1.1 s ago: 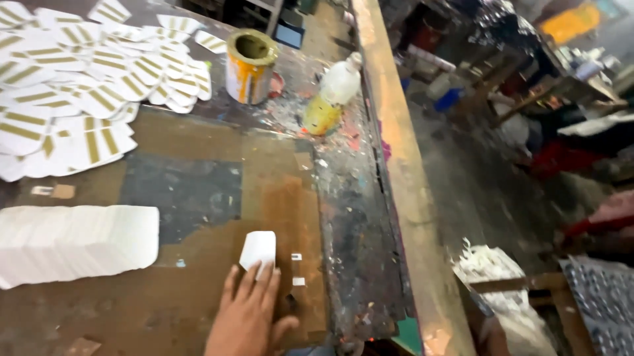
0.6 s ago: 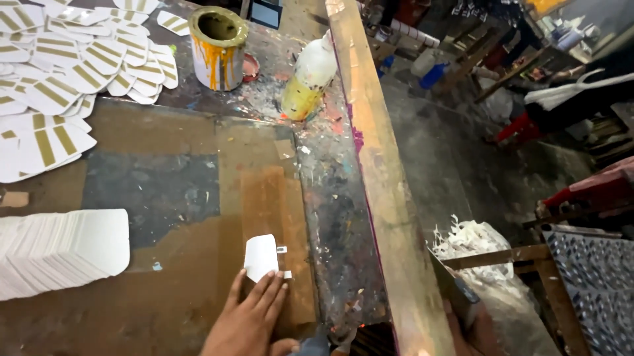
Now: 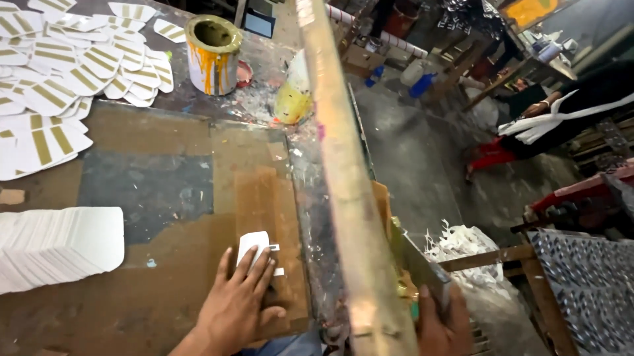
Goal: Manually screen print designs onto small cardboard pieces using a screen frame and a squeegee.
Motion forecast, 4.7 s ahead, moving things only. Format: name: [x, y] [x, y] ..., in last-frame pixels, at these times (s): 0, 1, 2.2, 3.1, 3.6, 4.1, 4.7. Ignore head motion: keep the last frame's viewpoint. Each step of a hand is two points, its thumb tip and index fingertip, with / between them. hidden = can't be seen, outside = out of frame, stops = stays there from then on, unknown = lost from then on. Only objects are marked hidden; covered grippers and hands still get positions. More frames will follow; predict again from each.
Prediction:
wooden screen printing frame: [352, 193] [248, 226] hidden hidden [375, 193] [272, 207] [247, 227]
small squeegee: [424, 269] [304, 298] hidden hidden [438, 279] [321, 277] [241, 263]
small white cardboard piece: [254, 253] hidden [222, 265] hidden hidden hidden hidden
small white cardboard piece: hidden hidden hidden [178, 244] [257, 252] hidden hidden
left hand: [285, 309]/[272, 257] [125, 294]/[86, 271] [195, 244]/[195, 218] [223, 308]/[194, 265] [286, 315]/[273, 258] [133, 280]/[145, 239] [128, 302]/[91, 273]
right hand: [424, 292]/[433, 278] [320, 318]/[314, 291] unknown

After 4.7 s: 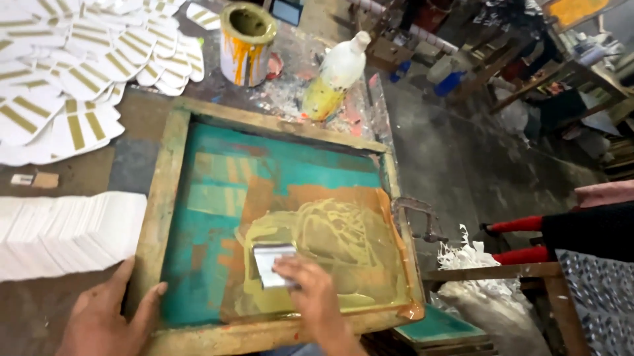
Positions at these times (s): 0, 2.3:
wooden screen printing frame: [277, 227] [391, 207]
small squeegee: [274, 265] [456, 293]
left hand: [163, 294]/[130, 264] [310, 334]/[294, 273]
right hand: [294, 298]/[276, 275] outside/[467, 335]

